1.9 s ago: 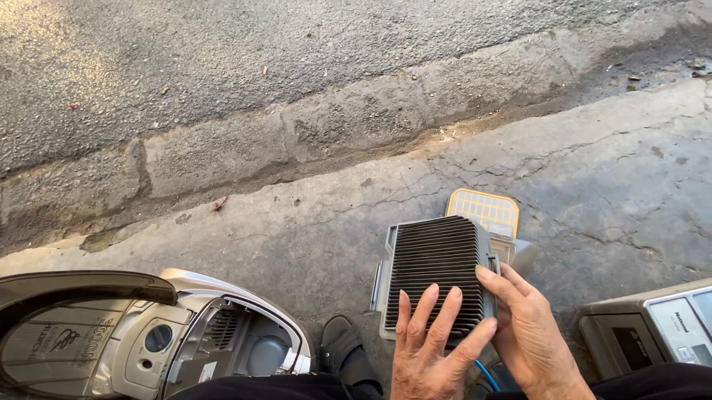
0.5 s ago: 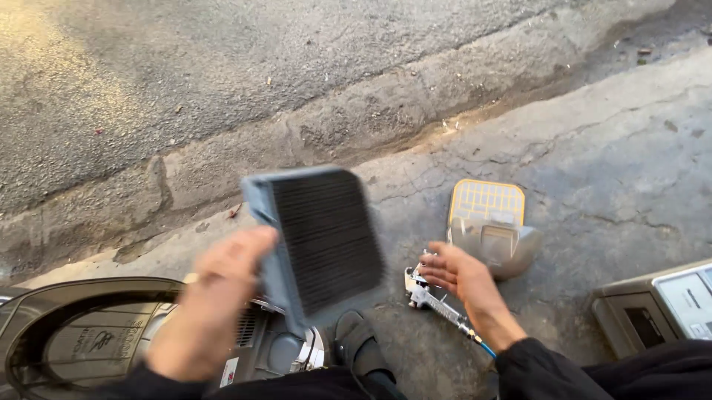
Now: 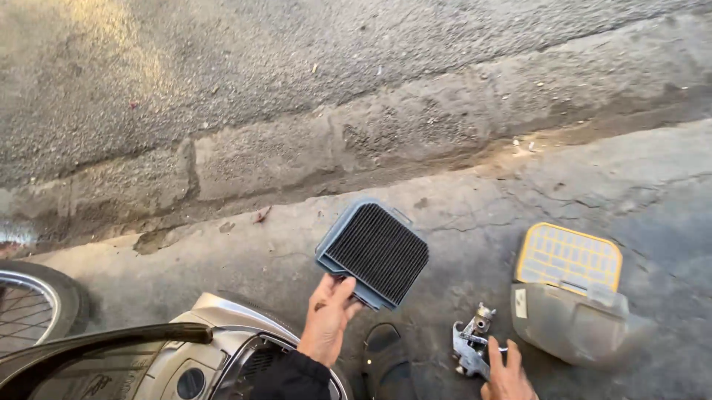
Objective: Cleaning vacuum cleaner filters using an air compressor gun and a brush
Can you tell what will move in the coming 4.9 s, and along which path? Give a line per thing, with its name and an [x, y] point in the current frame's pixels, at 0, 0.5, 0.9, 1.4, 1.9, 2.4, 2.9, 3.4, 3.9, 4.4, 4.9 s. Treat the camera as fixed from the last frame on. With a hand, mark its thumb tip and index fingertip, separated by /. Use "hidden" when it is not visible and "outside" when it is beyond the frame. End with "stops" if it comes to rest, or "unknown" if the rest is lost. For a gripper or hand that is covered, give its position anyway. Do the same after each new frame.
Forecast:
black pleated filter with gray frame: [374, 253] [357, 253] [358, 257] [367, 269] [365, 278] [364, 281] [366, 285] [374, 283] [372, 280] [368, 278] [363, 281]
metal air compressor gun with blue hose: [472, 346] [436, 308] [413, 291] [352, 301] [412, 297] [400, 314] [362, 323] [332, 309] [335, 306] [350, 296] [397, 300]
left hand: [351, 278]/[351, 263] [347, 281]/[342, 269] [350, 287]/[347, 277] [362, 296]/[362, 302] [358, 305]/[357, 300] [359, 308]/[357, 309] [366, 316]/[360, 320] [379, 380]/[372, 371] [380, 367]/[372, 349] [358, 313]/[358, 308] [358, 308]/[358, 305]
right hand: [485, 388]/[489, 337] [425, 316]/[428, 314] [399, 295]/[411, 323] [340, 311]/[345, 314] [398, 305]/[398, 326] [390, 327]/[395, 341] [356, 338]/[361, 339] [326, 323]/[345, 317] [340, 316]/[351, 315] [359, 321]/[364, 307] [389, 313]/[404, 310]

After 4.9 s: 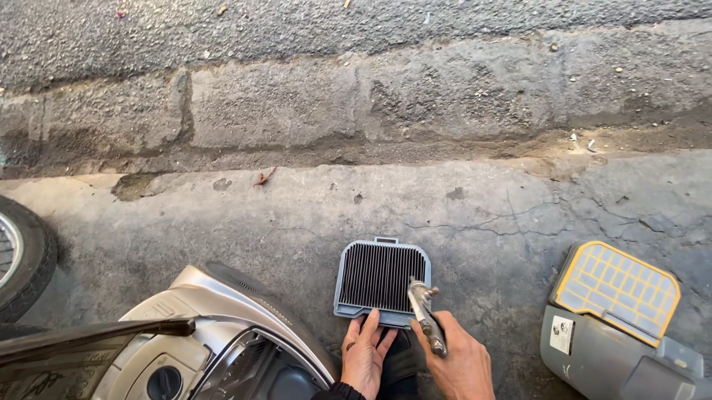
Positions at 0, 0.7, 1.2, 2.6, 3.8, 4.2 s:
black pleated filter with gray frame: [382, 280] [379, 266] [406, 274] [438, 308] [539, 276] [447, 364]
metal air compressor gun with blue hose: [425, 314] outside outside stops
translucent dust bin with yellow mesh lid: [612, 322] [612, 322] [612, 322] [612, 373] outside outside
left hand: [373, 312]/[371, 305] [371, 293]/[368, 292] [388, 307]/[385, 310] [411, 347]/[405, 339] [495, 359]/[482, 331] outside
right hand: [413, 328]/[430, 325] outside outside outside outside outside

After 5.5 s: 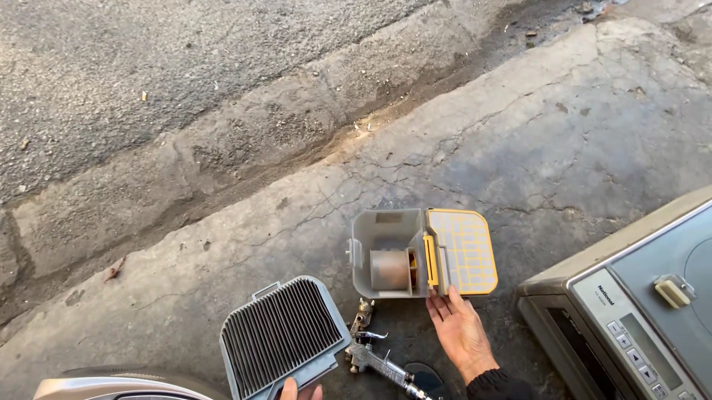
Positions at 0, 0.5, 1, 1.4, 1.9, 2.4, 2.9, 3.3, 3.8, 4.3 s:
black pleated filter with gray frame: hidden hidden [273, 349] [282, 340] [286, 333] [288, 329] [286, 331] [293, 334] [302, 338] [314, 344]
metal air compressor gun with blue hose: [367, 350] [367, 350] [440, 356] [446, 306] [393, 317] [501, 326] [485, 253] [504, 330] hidden hidden
right hand: [453, 289]/[448, 280] [387, 372]/[379, 348] outside/[454, 355] [434, 321]/[432, 304] [381, 333]/[378, 324] [480, 335]/[480, 320] [466, 259]/[453, 279] [488, 321]/[502, 306] unknown

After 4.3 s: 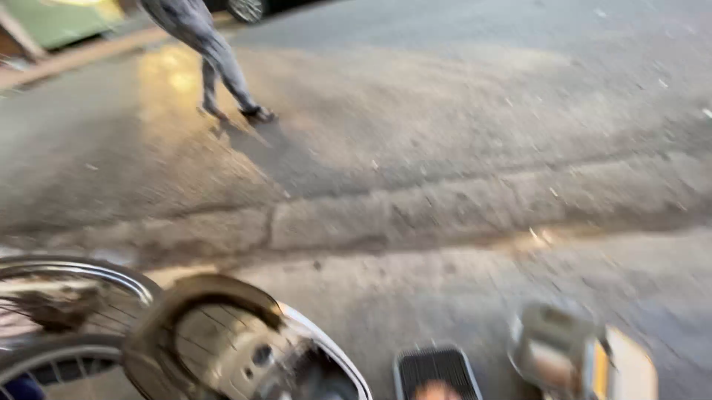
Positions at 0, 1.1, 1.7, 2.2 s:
black pleated filter with gray frame: [434, 373] [425, 345] stops
left hand: [403, 292]/[408, 286] [525, 346]/[502, 296] [617, 353]/[618, 363] [644, 350]/[634, 358]

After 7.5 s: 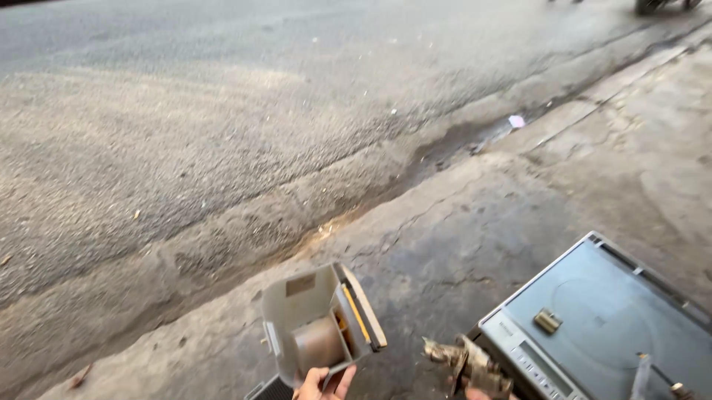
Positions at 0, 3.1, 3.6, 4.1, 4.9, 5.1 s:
translucent dust bin with yellow mesh lid: [322, 324] [306, 281] [335, 292] [327, 288] [344, 296] [366, 302]
right hand: [466, 366]/[449, 353] [339, 295]/[336, 306] [368, 317]/[359, 314] [370, 314]/[362, 315] [371, 324]/[366, 319] [377, 321]/[381, 310]

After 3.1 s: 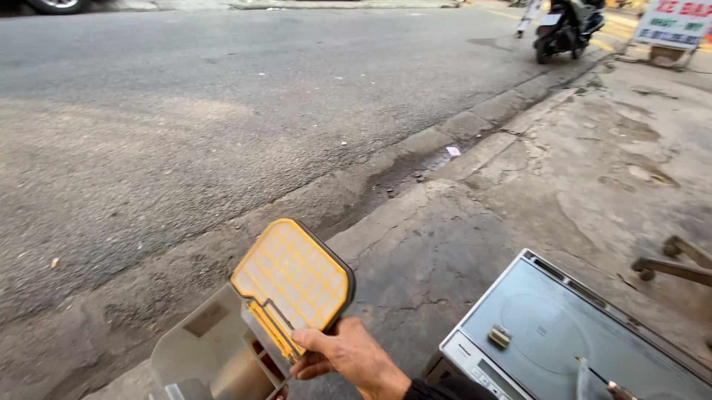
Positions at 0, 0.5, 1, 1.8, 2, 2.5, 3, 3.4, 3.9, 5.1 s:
translucent dust bin with yellow mesh lid: [256, 322] [288, 330] [280, 327] [299, 333] [322, 336] [330, 334] [342, 338] [342, 343] [343, 341] [320, 367]
right hand: [292, 334]/[291, 345] [325, 352]/[315, 350] [326, 349]/[318, 351] [328, 359]/[323, 354] [335, 355]/[338, 342] [346, 351]/[349, 340] [364, 354]/[367, 352] [364, 358]/[367, 359] [353, 365]/[354, 354] [356, 396]/[349, 374]

